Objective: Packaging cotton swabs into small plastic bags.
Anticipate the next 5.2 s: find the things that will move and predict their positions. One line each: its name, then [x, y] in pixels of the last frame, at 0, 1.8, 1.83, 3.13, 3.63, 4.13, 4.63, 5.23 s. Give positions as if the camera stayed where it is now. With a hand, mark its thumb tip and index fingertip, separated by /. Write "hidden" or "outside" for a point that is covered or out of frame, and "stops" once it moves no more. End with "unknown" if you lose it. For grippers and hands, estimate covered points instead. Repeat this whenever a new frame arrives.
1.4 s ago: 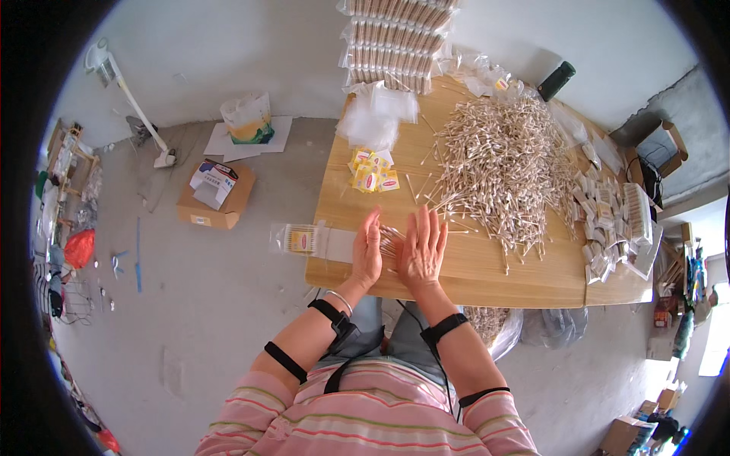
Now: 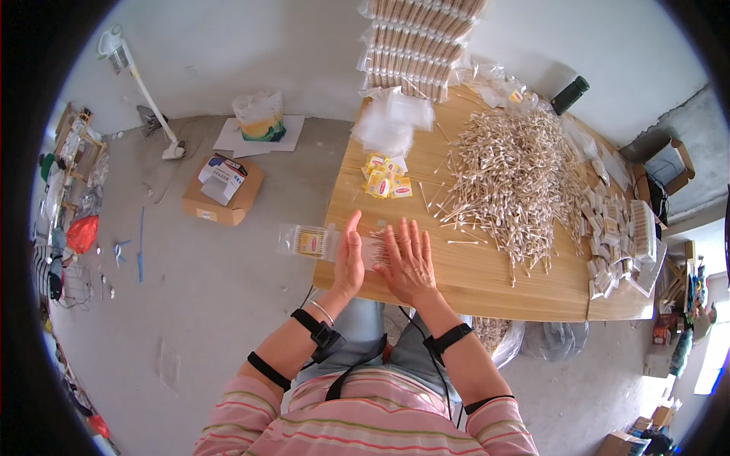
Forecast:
bunch of cotton swabs: [375, 250] [402, 247] [402, 246] [390, 245] stops
left hand: [353, 232]/[357, 213] [406, 264]/[400, 224] [406, 263]/[399, 224] [359, 227]/[370, 208] [364, 238]/[361, 216] [362, 246]/[366, 222] stops
right hand: [375, 266]/[391, 228] [430, 250]/[441, 226] [429, 248]/[440, 226] [407, 236]/[418, 212] [395, 257]/[406, 230] [401, 262]/[405, 256] [427, 258]/[429, 254] [397, 262]/[399, 258]

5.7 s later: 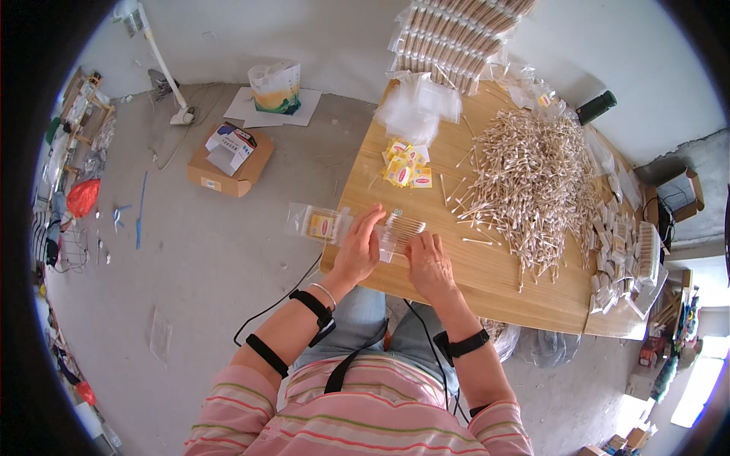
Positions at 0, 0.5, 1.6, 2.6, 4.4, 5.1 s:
right hand: [411, 254]/[411, 250] [484, 314]/[487, 316] [389, 277]/[403, 241] [413, 240]/[414, 235] [427, 270]/[416, 277] [478, 306]/[480, 305]

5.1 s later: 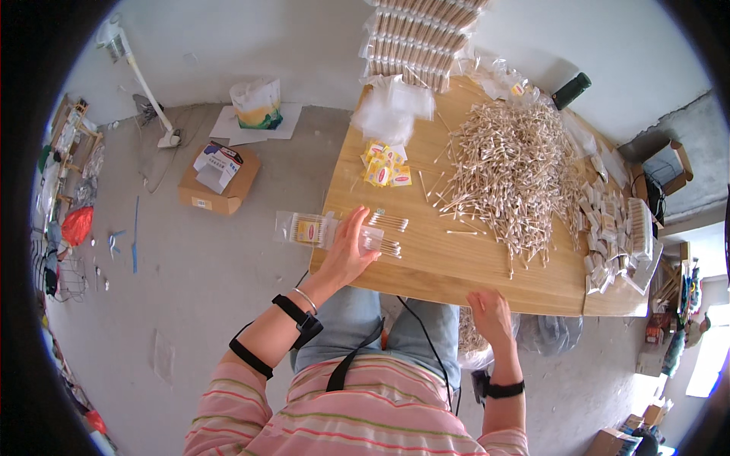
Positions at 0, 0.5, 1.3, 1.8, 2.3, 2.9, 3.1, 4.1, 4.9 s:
single cotton swab: hidden hidden hidden hidden hidden hidden [392, 248] [405, 259] [406, 257]
left hand: [375, 254]/[365, 209] [371, 250]/[363, 213] [342, 225]/[349, 203] [340, 223]/[348, 202] [345, 224]/[350, 203] [373, 230]/[377, 218] [389, 236]/[393, 232] [403, 250]/[414, 248] [406, 257]/[413, 254]
right hand: [470, 297]/[472, 296] [399, 231]/[392, 212] [409, 230]/[415, 210] [386, 242]/[387, 217] [389, 244]/[389, 237] [396, 246]/[399, 241] [397, 253]/[403, 247] [409, 270]/[398, 273] [412, 262]/[400, 269]

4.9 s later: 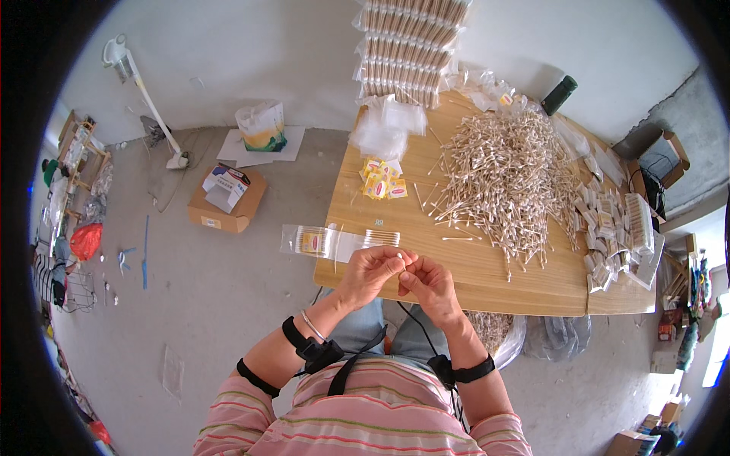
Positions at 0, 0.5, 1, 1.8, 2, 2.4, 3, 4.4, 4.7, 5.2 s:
bunch of cotton swabs: [382, 239] [382, 239] [375, 242] [375, 246] [372, 246] [376, 249] [379, 249] [375, 246] [370, 250] [369, 247]
left hand: [401, 260]/[408, 259] [349, 230]/[356, 221] [348, 228]/[355, 214] [353, 230]/[363, 214] [351, 230]/[362, 215] [357, 231]/[365, 215] [353, 227]/[360, 213] [352, 227]/[362, 211] [351, 226]/[363, 211] [371, 292]/[369, 263]
right hand: [408, 266]/[397, 273] [410, 251]/[412, 250] [396, 243]/[397, 221] [397, 238]/[396, 226] [396, 235]/[392, 222] [397, 238]/[395, 223] [439, 240]/[441, 234] [380, 252]/[405, 227] [358, 275]/[383, 237] [362, 277]/[385, 234]

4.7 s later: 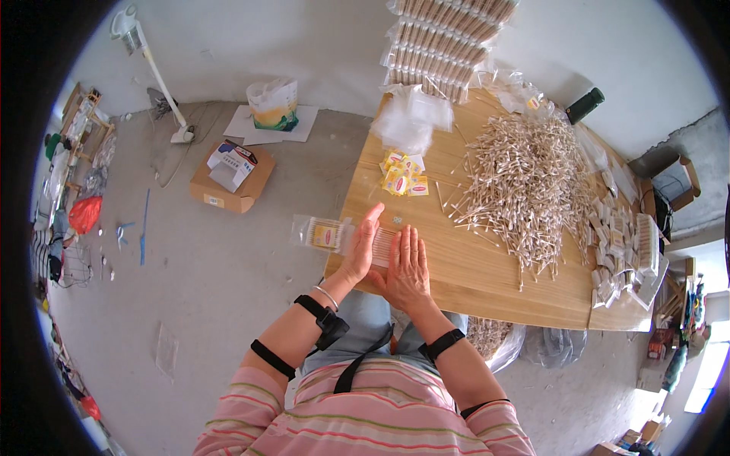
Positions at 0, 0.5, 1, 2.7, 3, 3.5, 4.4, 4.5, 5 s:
bunch of cotton swabs: [386, 247] [384, 244] [385, 241] [387, 236] [387, 236] [388, 238] [385, 245] [382, 249] [369, 248]
left hand: [368, 222]/[380, 205] [382, 291]/[382, 260] [387, 290]/[384, 255] [395, 273]/[387, 239] [383, 264]/[384, 236] [378, 261]/[386, 231] [382, 258]/[384, 237] [375, 244]/[372, 221] [356, 235]/[361, 216]

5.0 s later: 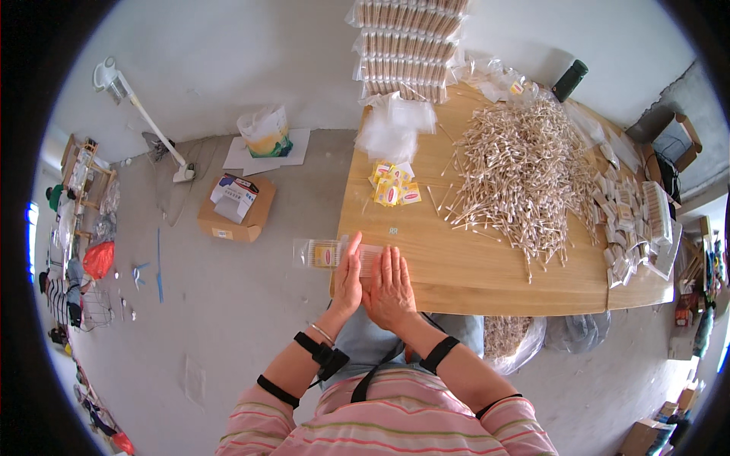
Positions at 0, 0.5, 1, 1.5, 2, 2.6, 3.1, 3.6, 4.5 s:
bunch of cotton swabs: [371, 261] [366, 260] [365, 259] [360, 258] [351, 257] [348, 255] [348, 253] [350, 256] [338, 255]
left hand: [355, 250]/[359, 231] [350, 245]/[356, 227] [353, 246]/[358, 228] [315, 247]/[306, 228] [317, 247]/[323, 235] [317, 246]/[322, 233] [318, 244]/[322, 230] [312, 241]/[323, 227] [318, 240]/[330, 229]
right hand: [363, 288]/[382, 254] [353, 285]/[375, 251] [353, 285]/[373, 251] [351, 287]/[375, 250] [340, 289]/[364, 250] [335, 288]/[358, 249] [337, 289]/[357, 247] [364, 247]/[377, 220] [340, 247]/[352, 217]

